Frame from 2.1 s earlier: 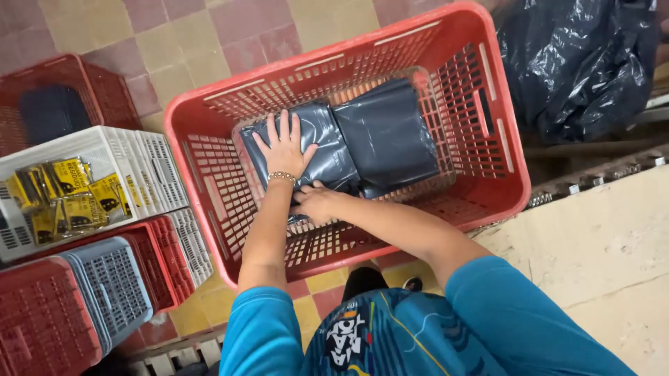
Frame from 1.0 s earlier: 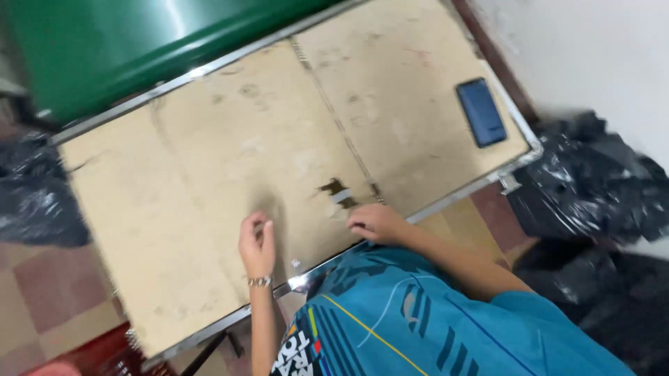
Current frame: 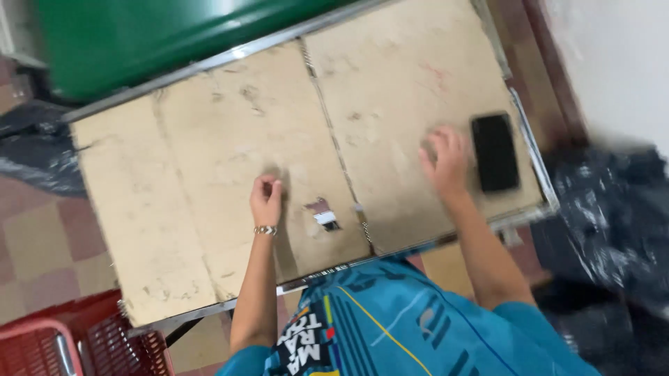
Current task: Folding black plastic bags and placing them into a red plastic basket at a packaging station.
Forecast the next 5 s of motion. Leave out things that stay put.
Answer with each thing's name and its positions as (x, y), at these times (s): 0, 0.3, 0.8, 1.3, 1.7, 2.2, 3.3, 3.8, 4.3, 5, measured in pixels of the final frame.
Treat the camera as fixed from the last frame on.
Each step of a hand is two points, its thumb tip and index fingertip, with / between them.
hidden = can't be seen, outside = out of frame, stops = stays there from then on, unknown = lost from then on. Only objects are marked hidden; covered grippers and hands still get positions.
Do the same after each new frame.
black plastic bag: hidden hidden outside (111, 32) (154, 194) (172, 198) (195, 174) (183, 161) (206, 217) (214, 236)
left hand: (278, 182)/(274, 180) (209, 116)/(209, 122) (147, 70)/(172, 68) (135, 112)/(153, 125) (141, 306)/(171, 305) (83, 200)/(66, 180) (228, 182)/(207, 157) (180, 159)/(190, 149) (122, 201)/(143, 201) (221, 289)/(192, 253)
right hand: (422, 147)/(429, 137) (358, 74)/(360, 69) outside/(341, 15) (356, 119)/(345, 127) (254, 200)/(239, 164) (258, 165)/(264, 153) (225, 102)/(256, 90) (202, 83)/(211, 82) (289, 199)/(289, 195) (262, 189)/(263, 160)

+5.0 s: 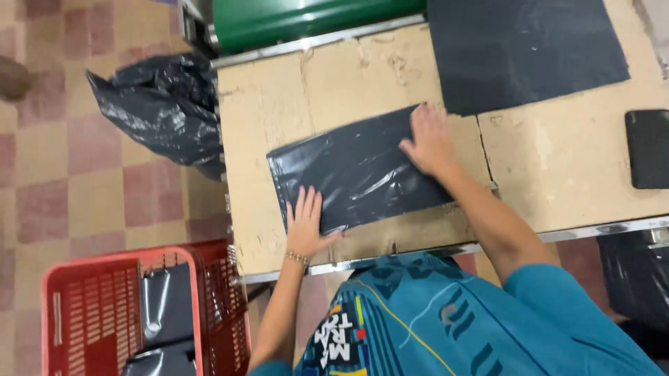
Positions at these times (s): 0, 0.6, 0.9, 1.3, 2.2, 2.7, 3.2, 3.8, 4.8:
black plastic bag: (361, 172) (380, 168) (384, 164) (328, 172) stops
black plastic bag: (525, 50) (525, 50) (525, 50) (525, 50) outside (599, 91) (551, 89) (493, 65) (515, 79)
left hand: (344, 234)/(321, 193) (318, 152)/(342, 171) (338, 164)/(331, 167) (401, 125)/(388, 108) (481, 79)/(485, 65) (568, 242)/(551, 237) outside/(481, 7) (415, 56)/(405, 57) (422, 41)/(449, 54)
right hand: (400, 141)/(412, 110) (409, 202)/(409, 205) (419, 180)/(412, 188) (576, 83)/(584, 76) outside outside outside outside (617, 31)/(615, 35)

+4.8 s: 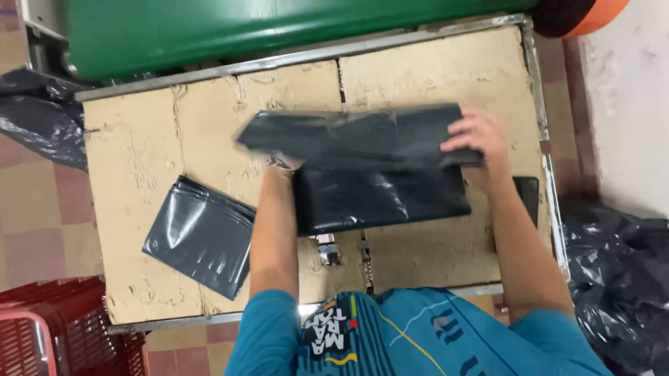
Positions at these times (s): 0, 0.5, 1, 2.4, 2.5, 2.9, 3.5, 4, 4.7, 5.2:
black plastic bag: (202, 236) (202, 236) (202, 236) (202, 236) (202, 236) (202, 236) (184, 253) (165, 271) (37, 365) hidden
black plastic bag: (371, 167) (378, 179) (372, 179) (418, 194) (417, 196) (274, 244) (207, 244) (157, 274) (28, 371) (50, 359)
left hand: (283, 117)/(323, 123) (308, 148)/(286, 135) (337, 238)/(312, 198) (378, 177)/(364, 170) (379, 180)/(370, 176) (187, 288)/(176, 286) (169, 227)/(148, 215) (110, 303)/(79, 298) outside (38, 350)/(8, 359)
right hand: (442, 149)/(442, 151) (441, 205)/(425, 186) (403, 150)/(424, 120) (433, 222)/(451, 229) (433, 228)/(449, 231) (314, 256)/(324, 241) (214, 277)/(232, 257) (188, 277)/(174, 252) (17, 372)/(22, 358) outside

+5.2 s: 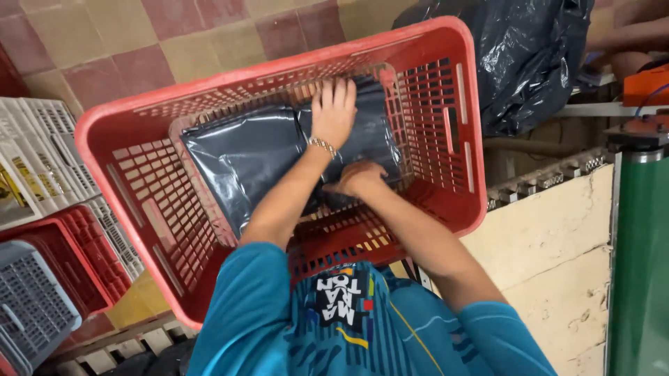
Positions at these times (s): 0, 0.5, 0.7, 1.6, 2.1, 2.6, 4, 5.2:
black plastic bag: (355, 136) (359, 133) (363, 135) (410, 179) stops
left hand: (357, 110)/(354, 82) (357, 111)/(350, 83) (355, 108)/(348, 84) outside outside (526, 357)/(527, 349) (598, 319)/(589, 311) (573, 303)/(554, 294)
right hand: (332, 185)/(355, 178) (323, 188)/(342, 175) (323, 194)/(346, 174) outside outside outside outside outside

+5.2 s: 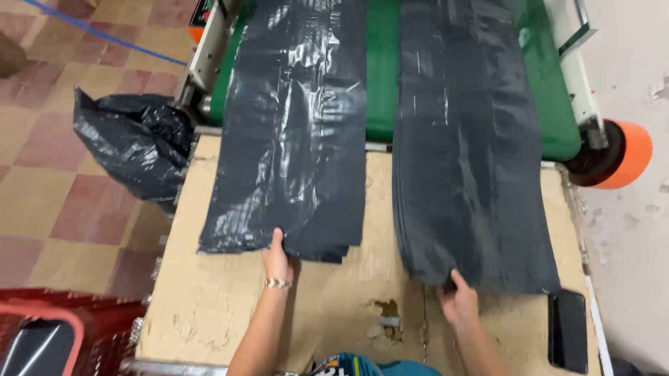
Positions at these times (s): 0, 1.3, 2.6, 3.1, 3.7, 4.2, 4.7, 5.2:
black plastic bag: (293, 131) (273, 195) (291, 223) (288, 232) (287, 240) (290, 235) (302, 287) (295, 288)
black plastic bag: (470, 146) (451, 289) stops
left hand: (279, 226)/(283, 232) (229, 174)/(212, 173) (236, 271)/(226, 275) (216, 301)/(211, 299) (308, 257)/(300, 225) (245, 205)/(271, 207) (228, 234)/(229, 233) (297, 279)/(284, 249)
right hand: (453, 268)/(453, 265) (374, 190)/(378, 184) (378, 278)/(383, 279) (374, 311)/(384, 296) (350, 180)/(365, 157) (350, 185)/(355, 182) (367, 316)/(356, 313) (292, 280)/(306, 245)

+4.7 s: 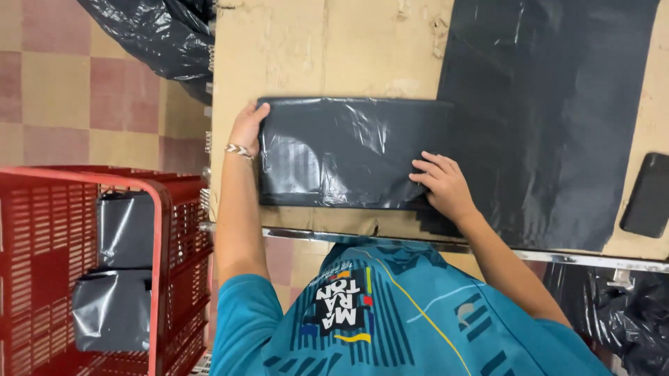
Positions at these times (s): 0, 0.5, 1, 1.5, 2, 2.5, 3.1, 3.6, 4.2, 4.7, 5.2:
black plastic bag: (353, 153) (345, 151) (348, 149) (373, 148) (324, 150) (311, 150) stops
black plastic bag: (538, 120) (538, 120) (538, 120) (538, 120) (528, 161) (540, 152) (602, 155) outside (509, 100) (514, 88) (522, 88)
left hand: (266, 99)/(266, 99) (348, 145)/(332, 112) (300, 227)/(291, 223) (311, 135)/(304, 141) (305, 137)/(296, 126) (485, 249)/(499, 202) (448, 213)/(465, 198) (526, 312)/(511, 281) (435, 35)/(417, 24) (449, 22)/(431, 0) (524, 70)/(515, 74)
right hand: (424, 180)/(413, 177) (344, 145)/(358, 105) (322, 234)/(312, 193) (397, 183)/(386, 184) (510, 207)/(517, 202) (581, 215)/(597, 224) outside outside (617, 16)/(628, 14) (594, 18)/(626, 3) (604, 9)/outside

